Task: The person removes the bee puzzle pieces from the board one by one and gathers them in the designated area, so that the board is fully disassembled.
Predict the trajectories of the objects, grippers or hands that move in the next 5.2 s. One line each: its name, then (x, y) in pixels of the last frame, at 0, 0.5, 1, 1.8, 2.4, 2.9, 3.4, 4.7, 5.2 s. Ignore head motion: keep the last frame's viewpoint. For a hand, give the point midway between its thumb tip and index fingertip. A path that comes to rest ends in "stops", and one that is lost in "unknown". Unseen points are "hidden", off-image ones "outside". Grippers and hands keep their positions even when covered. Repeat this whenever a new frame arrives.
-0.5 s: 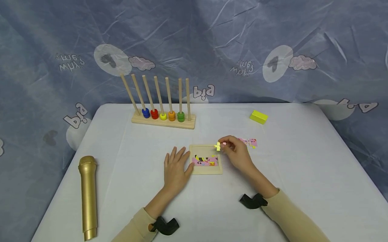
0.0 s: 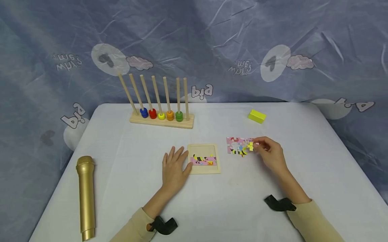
right hand: (257, 143) (259, 146) (259, 148) (259, 149) (259, 149) (260, 149) (237, 142) (200, 159) (201, 162)

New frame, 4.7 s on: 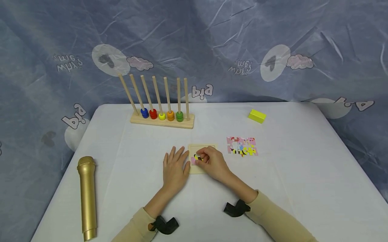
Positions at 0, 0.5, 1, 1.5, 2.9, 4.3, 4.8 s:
pink corner puzzle piece with bee tail: (195, 160) (195, 160) (195, 160) (201, 153) (234, 158) stops
right hand: (201, 159) (201, 162) (202, 160) (207, 151) (240, 158) (239, 155) (212, 156)

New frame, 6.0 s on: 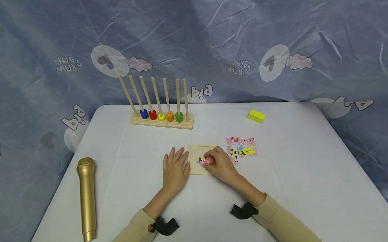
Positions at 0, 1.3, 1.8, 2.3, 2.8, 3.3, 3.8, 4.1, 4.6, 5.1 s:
pink edge puzzle piece with bee belly: (204, 161) (203, 160) (233, 153) (250, 155) (245, 159) stops
right hand: (208, 162) (209, 157) (239, 151) (258, 152) (253, 157) stops

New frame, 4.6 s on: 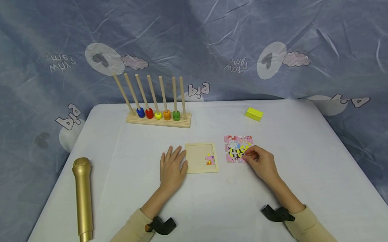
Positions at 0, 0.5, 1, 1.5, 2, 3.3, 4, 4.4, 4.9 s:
right hand: (249, 156) (249, 156) (249, 157) (248, 159) (247, 159) (214, 157) (215, 161) stops

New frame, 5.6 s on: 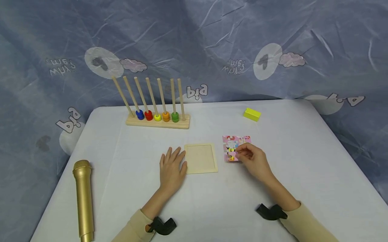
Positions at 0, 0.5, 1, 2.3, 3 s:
pink corner puzzle piece with orange mark: (232, 155) (253, 154) (251, 157) stops
right hand: (241, 154) (261, 152) (259, 155) (258, 157) (257, 158)

